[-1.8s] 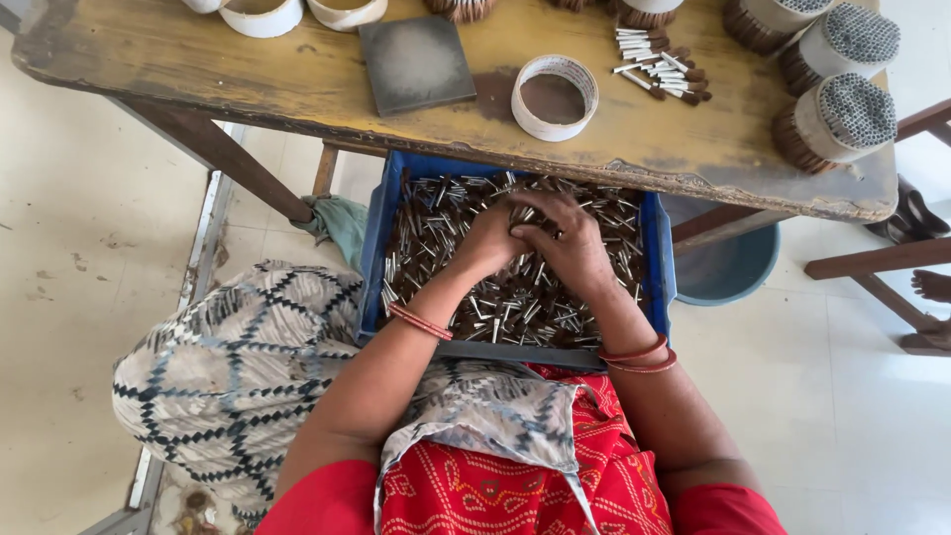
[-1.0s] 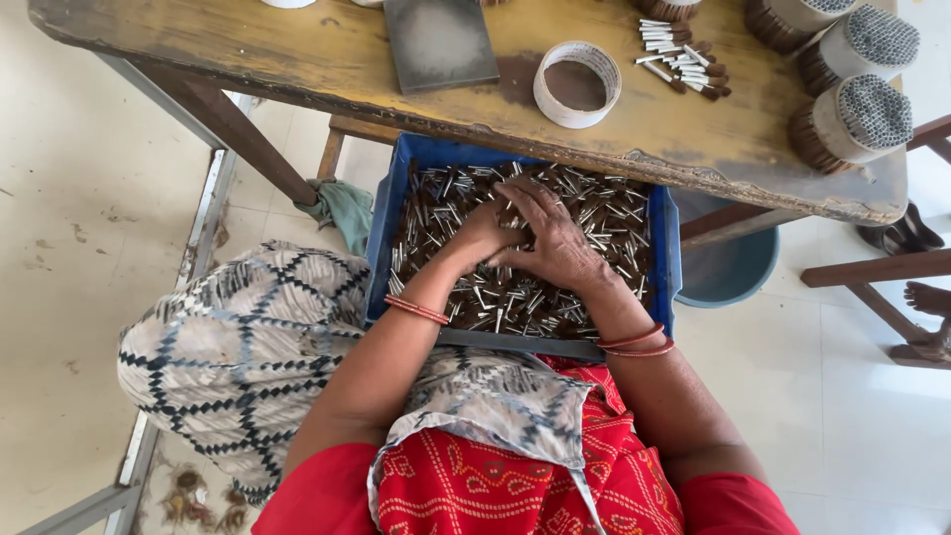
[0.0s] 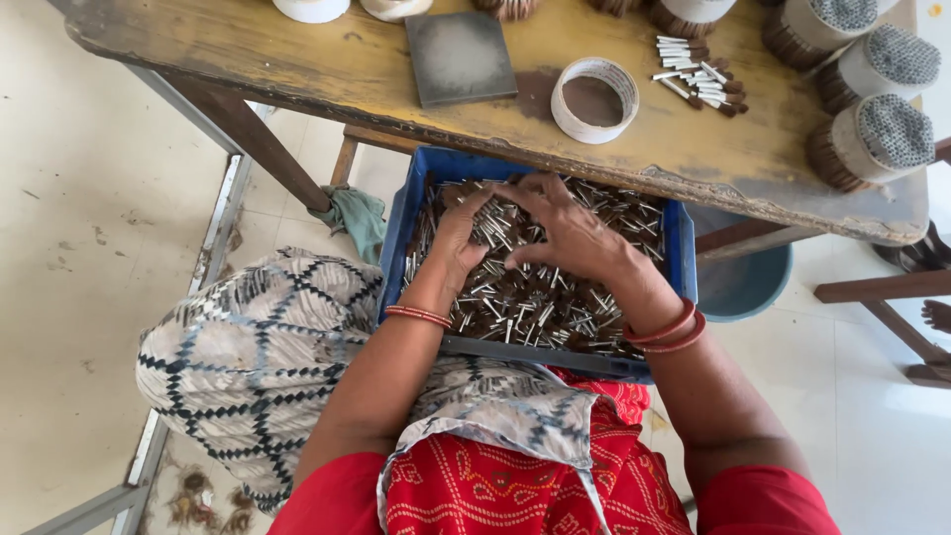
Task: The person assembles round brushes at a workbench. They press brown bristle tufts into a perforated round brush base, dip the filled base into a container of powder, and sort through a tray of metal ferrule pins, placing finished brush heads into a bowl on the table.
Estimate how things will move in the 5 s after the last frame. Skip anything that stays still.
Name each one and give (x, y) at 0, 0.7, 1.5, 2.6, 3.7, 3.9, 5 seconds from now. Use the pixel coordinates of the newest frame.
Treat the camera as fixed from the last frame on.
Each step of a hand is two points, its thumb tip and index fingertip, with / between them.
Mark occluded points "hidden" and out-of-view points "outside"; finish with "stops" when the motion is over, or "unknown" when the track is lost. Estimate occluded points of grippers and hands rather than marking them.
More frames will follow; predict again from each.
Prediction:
bunch of brown-bristled brush heads with metal ferrules: (483, 214) (496, 224) (494, 216) (493, 215) (495, 217) (507, 214) (502, 222)
left hand: (498, 189)/(493, 179) (511, 201)/(499, 186) (511, 202)/(514, 197) (501, 189)/(508, 191) (510, 198)/(516, 201) (528, 225)/(527, 206) (517, 226)/(519, 205)
right hand: (508, 264)/(497, 186) (501, 254)/(504, 220) (506, 245)/(506, 216) (526, 231)/(514, 213) (519, 223)/(515, 206) (519, 216)/(520, 186) (512, 225)/(511, 209)

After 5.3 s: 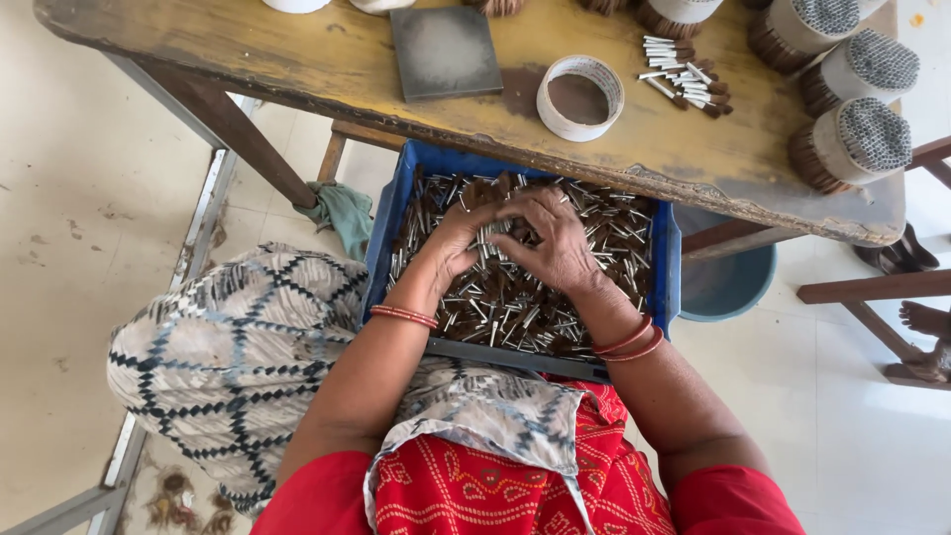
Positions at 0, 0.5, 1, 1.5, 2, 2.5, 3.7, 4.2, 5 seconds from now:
bunch of brown-bristled brush heads with metal ferrules: (486, 213) (499, 209) (479, 202) (491, 210) (499, 226) (501, 228) (498, 223) (500, 226) (518, 217)
left hand: (507, 199)/(502, 182) (511, 211)/(515, 192) (491, 187)/(489, 181) (497, 178)/(504, 176) (521, 242)/(530, 213) (525, 227)/(531, 210) (521, 239)/(530, 213) (523, 236)/(531, 212) (532, 228)/(518, 175)
right hand: (493, 238)/(506, 202) (496, 238)/(491, 210) (524, 213)/(506, 193) (510, 221)/(502, 202) (491, 257)/(483, 189) (491, 251)/(484, 184) (491, 256)/(485, 185) (492, 256)/(480, 182) (521, 192)/(519, 185)

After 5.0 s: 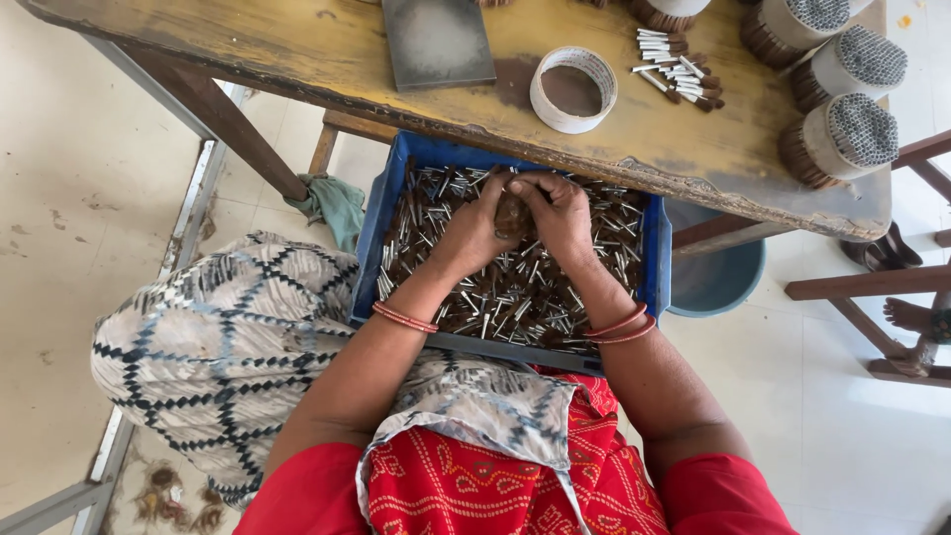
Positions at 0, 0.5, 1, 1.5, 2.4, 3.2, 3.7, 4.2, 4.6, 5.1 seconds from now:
bunch of brown-bristled brush heads with metal ferrules: (510, 214) (506, 200) (497, 197) (483, 197) (486, 207) (480, 194) (478, 195) (485, 204) (492, 201) (479, 199)
left hand: (524, 224)/(509, 171) (523, 224)/(505, 150) (518, 213)/(501, 151) (500, 186)/(502, 175) (515, 213)/(512, 198) (491, 182)/(498, 176) (497, 185)/(492, 175) (498, 206)/(502, 185) (506, 213)/(501, 195) (495, 194)/(491, 177)
right hand: (512, 189)/(510, 181) (517, 184)/(514, 178) (522, 182)/(513, 174) (513, 196)/(513, 181) (522, 195)/(518, 181) (522, 193)/(513, 161) (486, 227)/(505, 146) (478, 225)/(477, 181) (498, 206)/(491, 183) (504, 204)/(503, 186)

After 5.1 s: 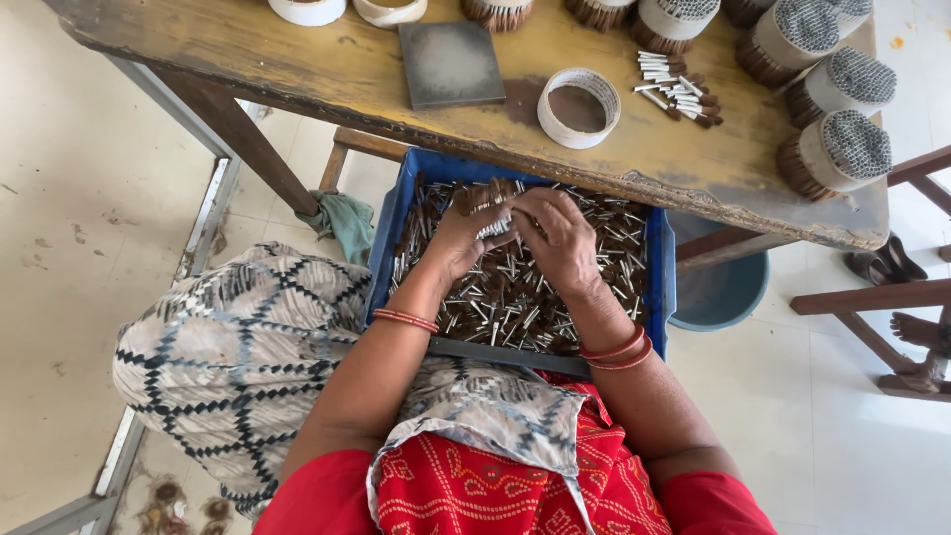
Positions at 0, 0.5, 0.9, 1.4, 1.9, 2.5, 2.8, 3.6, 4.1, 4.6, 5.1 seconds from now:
bunch of brown-bristled brush heads with metal ferrules: (486, 213) (491, 227) (493, 227) (493, 206) (478, 194) (487, 220) (508, 210) (495, 222) (512, 215) (597, 146) (572, 91)
left hand: (502, 208)/(497, 191) (518, 246)/(519, 212) (517, 235)/(521, 206) (508, 223)/(497, 191) (511, 212)/(505, 185) (511, 242)/(505, 210) (523, 228)/(509, 169) (517, 240)/(519, 211) (522, 231)/(511, 188) (539, 275)/(552, 237) (546, 290)/(551, 268)
right hand: (511, 217)/(510, 200) (486, 263)/(482, 191) (488, 260)/(479, 190) (516, 231)/(515, 181) (538, 194)/(541, 187) (485, 262)/(479, 194) (518, 202)/(522, 188) (489, 261)/(481, 194) (485, 249)/(508, 182) (600, 100)/(614, 139) (525, 83)/(542, 14)

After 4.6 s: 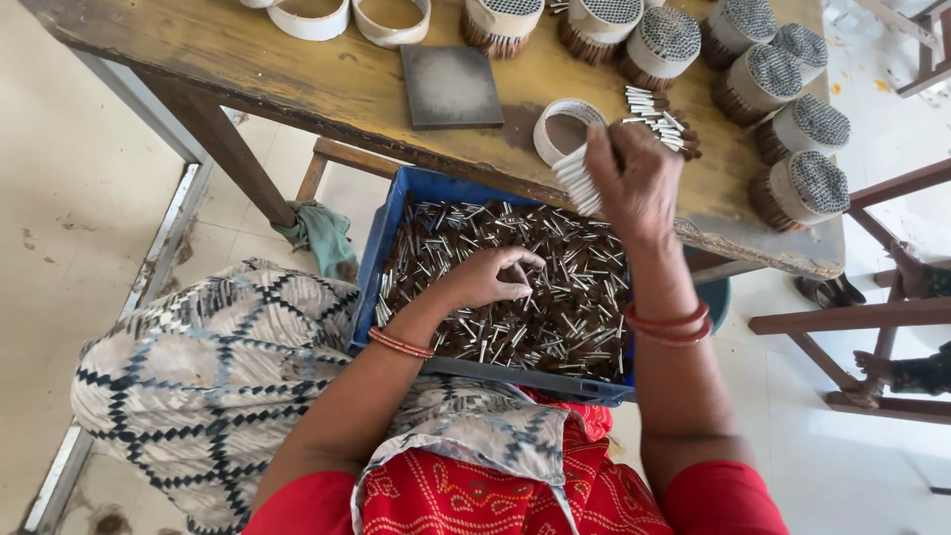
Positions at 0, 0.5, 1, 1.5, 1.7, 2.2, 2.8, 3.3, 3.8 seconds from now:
bunch of brown-bristled brush heads with metal ferrules: (588, 175) (565, 121) (572, 107) stops
left hand: (528, 297)/(541, 260) (535, 312)/(540, 290) (525, 312)/(517, 287) (461, 201)/(432, 191) (499, 235)/(485, 241) (481, 290)/(482, 261) (524, 245)/(517, 238) (528, 277)/(524, 267) (523, 276)/(515, 245)
right hand: (596, 134)/(608, 171) (525, 114)/(544, 51) (502, 238)/(499, 220) (485, 295)/(509, 240) (501, 275)/(512, 249) (509, 306)/(514, 257) (508, 287)/(532, 243) (533, 247)/(532, 234) (514, 264)/(521, 222)

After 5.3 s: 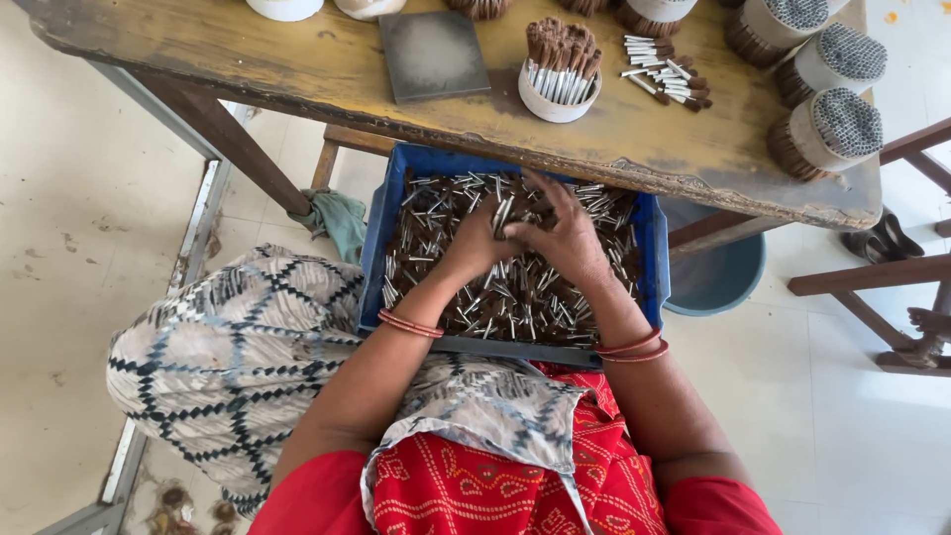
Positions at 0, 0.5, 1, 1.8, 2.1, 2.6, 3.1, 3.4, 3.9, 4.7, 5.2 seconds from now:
small bunch of brown-bristled brush heads with metal ferrules: (504, 218) (495, 244) (501, 237) (501, 238) (485, 243) (485, 233) (490, 242) (506, 245) (492, 235) stops
left hand: (527, 242)/(515, 210) (505, 202)/(512, 221) (520, 248)/(510, 229) (522, 241)/(510, 220) (496, 205)/(503, 207) (484, 196)/(489, 198) (511, 216)/(513, 219) (521, 254)/(515, 231) (497, 204)/(509, 214) (503, 218)/(501, 219) (513, 230)/(514, 230)
right hand: (509, 225)/(516, 183) (526, 215)/(523, 201) (512, 230)/(507, 219) (519, 219)/(512, 210) (497, 240)/(494, 220) (498, 266)/(474, 252) (498, 246)/(504, 226) (510, 235)/(505, 209) (511, 230)/(505, 215) (499, 238)/(497, 223) (518, 218)/(512, 207)

